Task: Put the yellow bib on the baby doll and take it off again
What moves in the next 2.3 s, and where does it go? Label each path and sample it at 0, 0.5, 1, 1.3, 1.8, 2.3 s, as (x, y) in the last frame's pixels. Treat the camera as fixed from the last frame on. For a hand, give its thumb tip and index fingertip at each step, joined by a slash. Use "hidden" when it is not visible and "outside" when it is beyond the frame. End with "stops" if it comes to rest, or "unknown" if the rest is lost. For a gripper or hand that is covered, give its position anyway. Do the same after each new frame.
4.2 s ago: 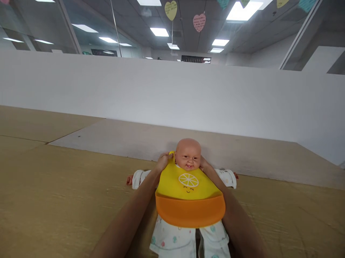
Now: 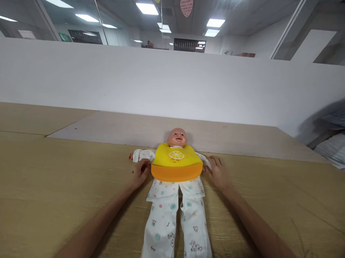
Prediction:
left hand: (149, 167)/(152, 164) (156, 221)/(174, 223) (157, 228)/(168, 221) (140, 192)/(147, 189) (121, 167)/(125, 167) (122, 171)/(126, 171)
right hand: (207, 165)/(206, 159) (197, 212)/(185, 211) (196, 221)/(186, 214) (214, 191)/(208, 188) (228, 177)/(227, 181) (225, 177)/(221, 171)

